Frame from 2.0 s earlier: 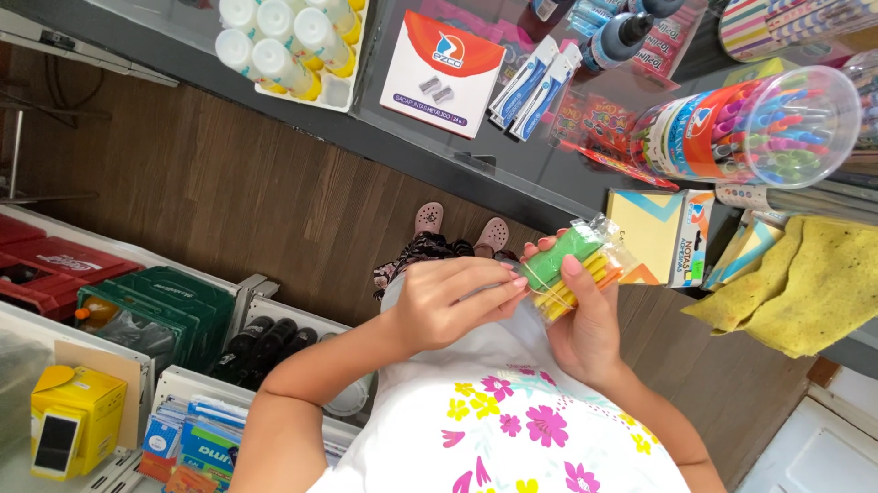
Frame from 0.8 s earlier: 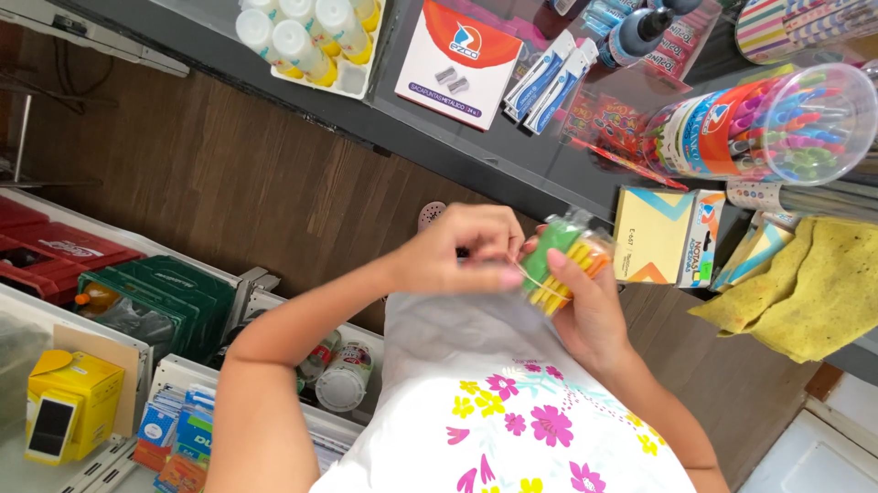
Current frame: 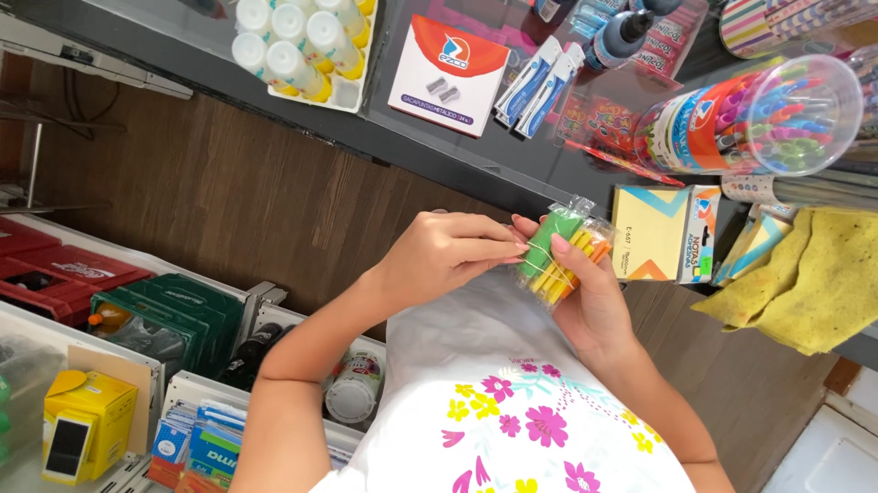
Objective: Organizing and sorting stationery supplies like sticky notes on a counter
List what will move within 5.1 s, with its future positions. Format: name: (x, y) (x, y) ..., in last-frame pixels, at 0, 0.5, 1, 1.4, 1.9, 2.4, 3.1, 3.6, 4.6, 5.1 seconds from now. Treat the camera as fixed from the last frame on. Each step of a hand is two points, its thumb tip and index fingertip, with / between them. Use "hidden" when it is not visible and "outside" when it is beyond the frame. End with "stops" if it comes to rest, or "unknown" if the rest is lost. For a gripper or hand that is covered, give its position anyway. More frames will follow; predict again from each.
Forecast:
rubber-banded bundle of green, yellow and orange packets: (564, 255) (558, 253) (550, 255) (572, 240) (526, 237) (515, 232) (521, 254) (517, 338) (530, 319) (531, 299)
left hand: (512, 250)/(516, 255) (514, 252)/(515, 252) (521, 236)/(510, 241) (529, 246)/(519, 232) (470, 240)/(493, 202) (505, 223)/(470, 143) (553, 294)/(559, 253) (509, 339)/(530, 336) (533, 309)/(546, 300) (546, 342)/(546, 276)
right hand: (551, 240)/(538, 217) (546, 241)/(535, 216) (533, 248)/(530, 222) (570, 223)/(562, 204) (538, 244)/(545, 216) (546, 244)/(552, 222) (600, 320)/(588, 207) (558, 320)/(513, 301) (526, 340)/(526, 280) (535, 305)/(542, 290)

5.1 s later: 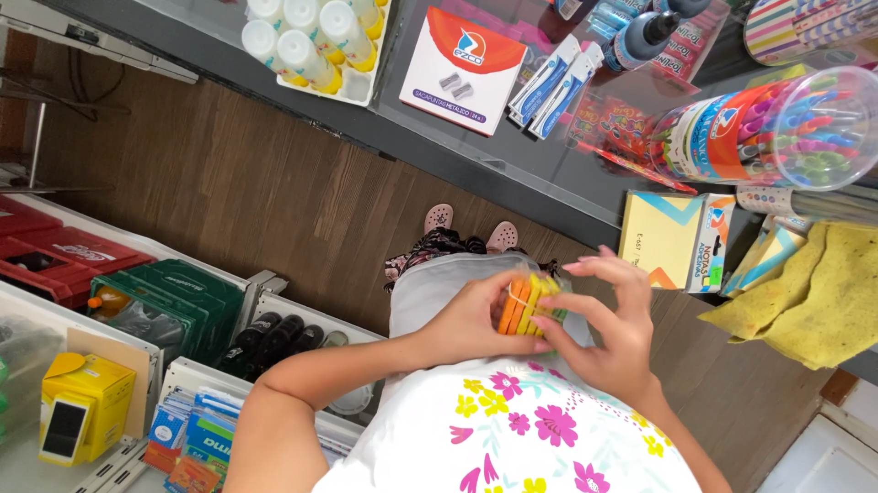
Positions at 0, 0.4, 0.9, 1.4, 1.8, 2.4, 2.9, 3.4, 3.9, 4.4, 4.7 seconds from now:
rubber-banded bundle of green, yellow and orange packets: (532, 308) (532, 275) (543, 309) (540, 316) (542, 317) (543, 316) (549, 315) (549, 312) (544, 315) (539, 312) (529, 318)
left hand: (546, 351)/(548, 284) (541, 314)/(538, 237) (547, 354)/(548, 301) (524, 306)/(527, 281) (527, 305)/(531, 291) (523, 309)/(516, 301) (536, 302)/(535, 291) (525, 306)/(521, 301) (506, 332)/(488, 315) (519, 322)/(511, 272) (497, 338)/(505, 292)
right hand: (536, 314)/(545, 300) (523, 294)/(536, 296) (535, 301)/(526, 250) (536, 293)/(536, 288) (532, 304)/(544, 292) (531, 302)/(546, 294) (539, 297)/(551, 291) (538, 290)/(550, 286) (525, 295)/(541, 290) (526, 291)/(532, 289) (542, 291)/(492, 284)

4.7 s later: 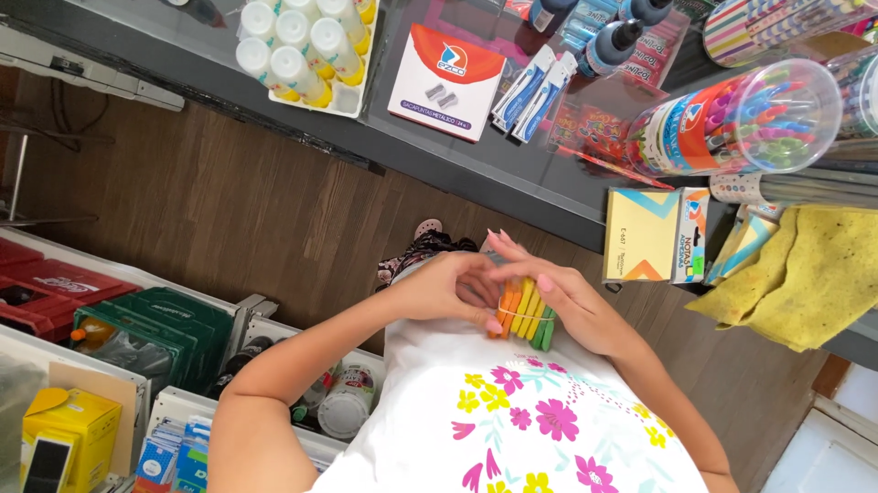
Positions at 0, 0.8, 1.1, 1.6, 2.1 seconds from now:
rubber-banded bundle of green, yellow and orange packets: (525, 310) (533, 294) (537, 259) (573, 222) (591, 197)
left hand: (495, 333)/(500, 288) (542, 324)/(546, 289) (561, 299)/(558, 259) (577, 272)/(576, 212) (586, 203)/(589, 143)
right hand: (537, 277)/(487, 276) (573, 280)/(540, 231) (579, 284)/(602, 244) (541, 259)/(602, 183) (551, 220)/(619, 158)

